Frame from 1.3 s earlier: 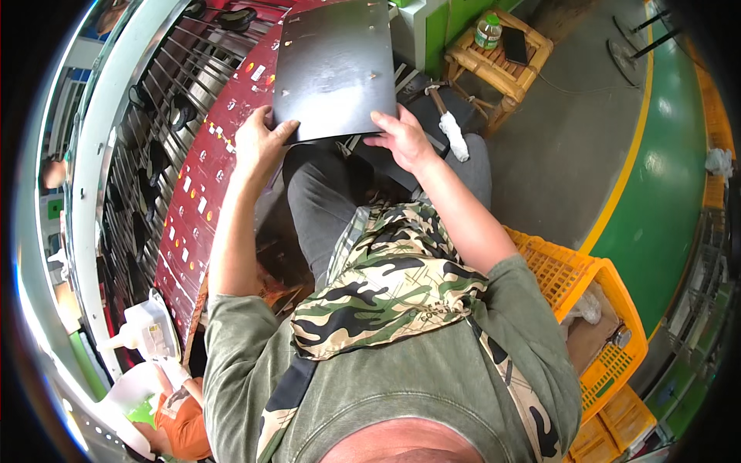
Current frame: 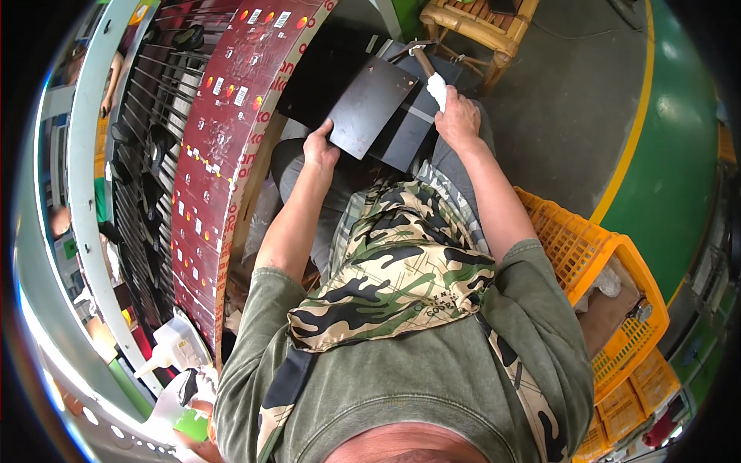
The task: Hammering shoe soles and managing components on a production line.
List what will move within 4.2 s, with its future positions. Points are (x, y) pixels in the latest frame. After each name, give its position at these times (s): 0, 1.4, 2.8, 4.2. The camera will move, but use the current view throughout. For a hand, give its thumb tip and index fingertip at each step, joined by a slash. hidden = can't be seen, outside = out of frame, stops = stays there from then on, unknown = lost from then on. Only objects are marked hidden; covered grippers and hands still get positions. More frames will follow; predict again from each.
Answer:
dark brown rectangular board: (347, 93) (353, 67) hidden (349, 63)
claw hammer with white-wrapped handle: (432, 79) (450, 100) (392, 90) (422, 103)
left hand: (329, 118)/(332, 115) (380, 111)/(349, 79) unknown
right hand: (442, 112)/(448, 92) (440, 133)/(445, 129) (406, 113)/(409, 95) (423, 128)/(425, 122)

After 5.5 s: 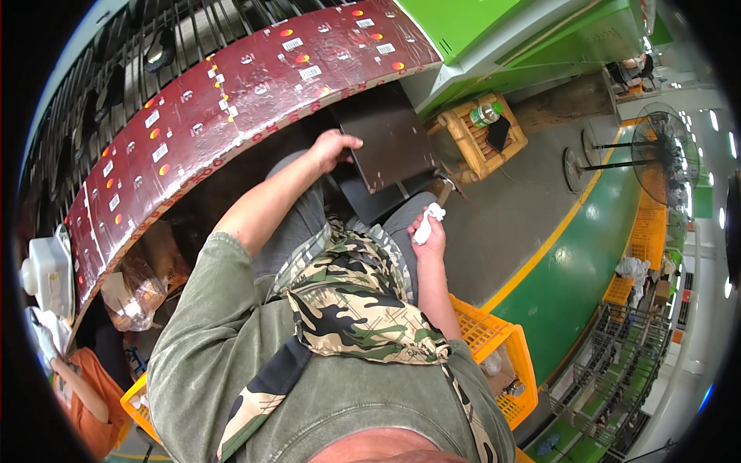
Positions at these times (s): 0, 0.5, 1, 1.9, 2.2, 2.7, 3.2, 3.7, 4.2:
dark brown rectangular board: (386, 137) (412, 176) (375, 47) (383, 40) (383, 40) (380, 44) (319, 104) (304, 68) (335, 63)
left hand: (357, 142)/(360, 139) (361, 192)/(375, 176) (352, 59)/(354, 55) (334, 76)/(324, 54) (347, 90)/(345, 79) (367, 88)/(367, 90) (226, 110)/(221, 95) (227, 35)/(221, 33) (275, 123)/(264, 76)

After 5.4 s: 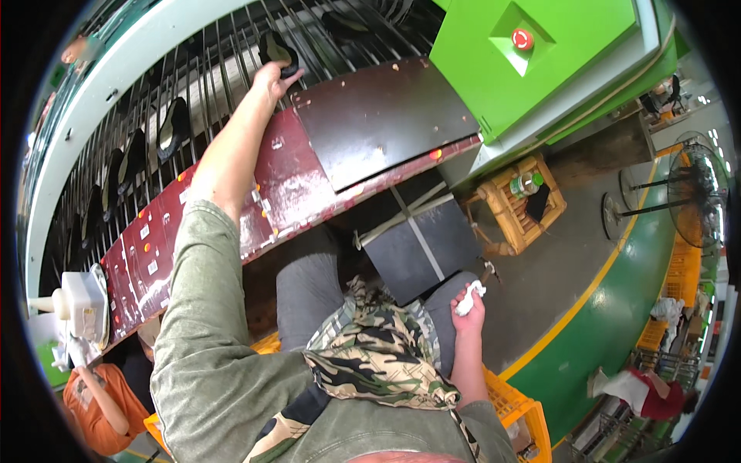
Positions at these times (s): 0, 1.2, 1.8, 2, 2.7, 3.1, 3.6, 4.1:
claw hammer with white-wrapped handle: (478, 285) (471, 277) (461, 259) (512, 252) (502, 242) (519, 239) (492, 245) (495, 249)
black shoe with white sole: (278, 53) (418, 258) (440, 237) (445, 227) (435, 229) (441, 226) (440, 227) (417, 230)
left hand: (287, 58)/(287, 56) (373, 243)/(379, 224) (436, 215)/(439, 198) (450, 217)/(452, 193) (453, 217)/(451, 198) (456, 216)/(455, 200) (458, 218)/(455, 199) (425, 225)/(423, 202)
right hand: (476, 288)/(469, 284) (454, 281)/(459, 277) (448, 276)/(451, 271) (500, 279)/(508, 266) (494, 281)/(499, 262) (494, 284)/(499, 266) (495, 285)/(501, 264) (475, 282)/(479, 265)

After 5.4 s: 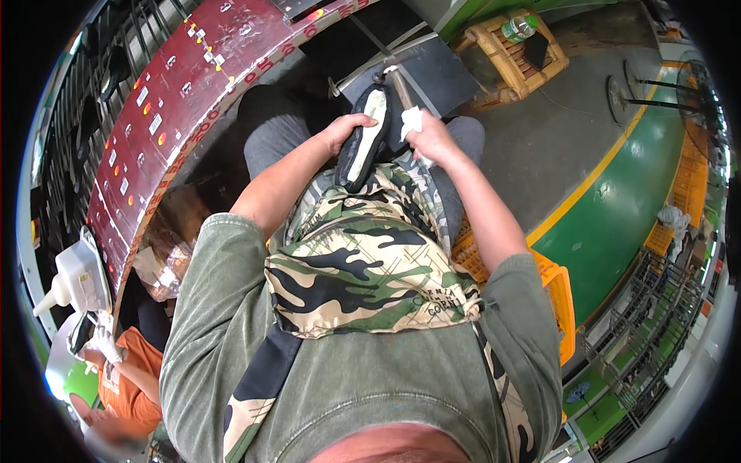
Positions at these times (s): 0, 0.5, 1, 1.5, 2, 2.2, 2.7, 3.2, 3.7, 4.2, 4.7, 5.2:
claw hammer with white-wrapped handle: (406, 104) (395, 101) (419, 73) (480, 61) (458, 72) (410, 81) (406, 101) (429, 91) (400, 117) (403, 126) (488, 85) (405, 95)
black shoe with white sole: (365, 137) (361, 139) (362, 138) (363, 138) (366, 137) (363, 136) (365, 135) (352, 112) (330, 102) (338, 117) (347, 102) (348, 101)
left hand: (376, 124)/(376, 131) (371, 123)/(375, 131) (372, 123)/(377, 132) (372, 121)/(376, 129) (378, 122)/(381, 130) (373, 121)/(377, 129) (375, 122)/(379, 130) (349, 86)/(357, 91) (324, 114)/(320, 101) (297, 131)/(309, 126) (327, 137)/(326, 123) (331, 137)/(330, 124)
right hand: (413, 129)/(419, 111) (407, 130)/(408, 113) (424, 104)/(427, 87) (460, 90)/(465, 74) (432, 101)/(442, 86) (415, 111)/(418, 99) (409, 134)/(419, 122) (426, 121)/(430, 113) (403, 148)/(411, 138) (406, 158)/(412, 145) (449, 104)/(465, 93) (409, 119)/(421, 108)

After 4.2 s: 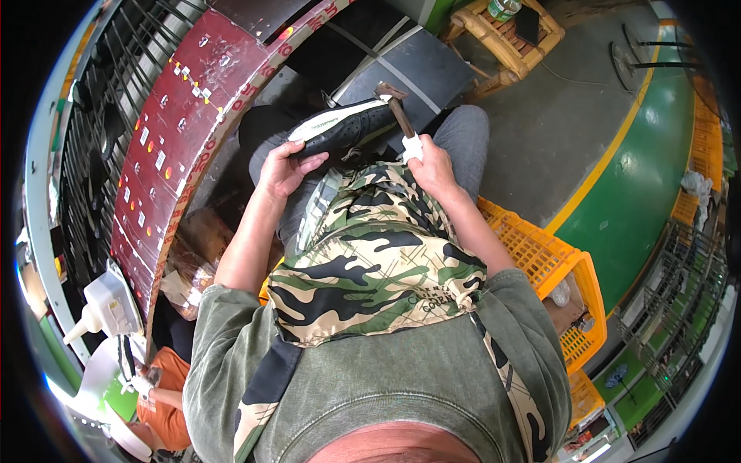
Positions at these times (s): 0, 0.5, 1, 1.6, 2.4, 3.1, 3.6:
claw hammer with white-wrapped handle: (405, 125) (478, 71) (401, 93) (475, 52) (412, 73) (400, 109) (412, 113)
black shoe with white sole: (338, 125) (345, 109) (345, 108) (346, 112) stops
left hand: (299, 144)/(312, 138) (330, 146)/(327, 132) (333, 146)/(331, 133) (331, 145)/(337, 140) (331, 143)/(338, 138) (342, 145)/(348, 140) (338, 142)/(344, 138)
right hand: (413, 157)/(417, 143) (442, 97)/(456, 84) (408, 117)/(419, 105) (435, 82)/(449, 68) (411, 113)/(420, 90) (415, 144)/(415, 131) (411, 155)/(411, 137)

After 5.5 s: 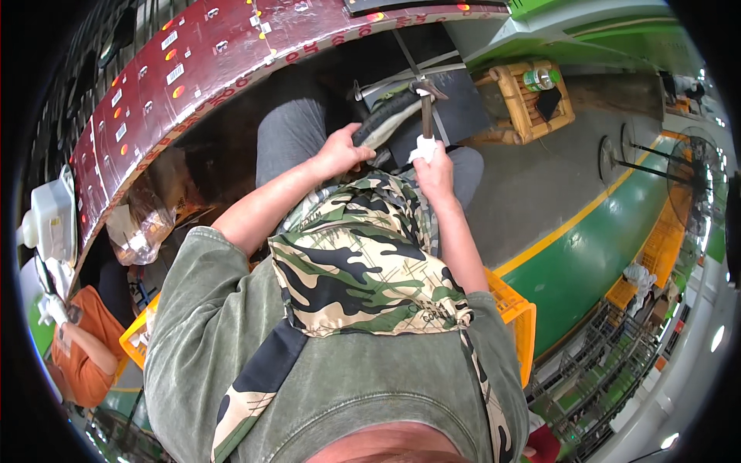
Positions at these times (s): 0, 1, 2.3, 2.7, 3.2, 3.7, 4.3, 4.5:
claw hammer with white-wrapped handle: (427, 125) (452, 148) (451, 149) (449, 149) (443, 145) stops
black shoe with white sole: (388, 119) (283, 19) outside outside stops
black shoe with white sole: hidden outside outside outside outside outside (420, 90) (439, 87)
left hand: (373, 153)/(367, 133) (251, 95)/(275, 73) outside outside outside outside (395, 77)/(400, 58) (438, 83)/(440, 60)
right hand: (423, 152)/(428, 141) (429, 163)/(433, 160) (430, 163)/(433, 162) (426, 163)/(430, 161) (423, 159)/(424, 158) (424, 149)/(424, 153) (421, 160)/(426, 155) (425, 162)/(428, 157)

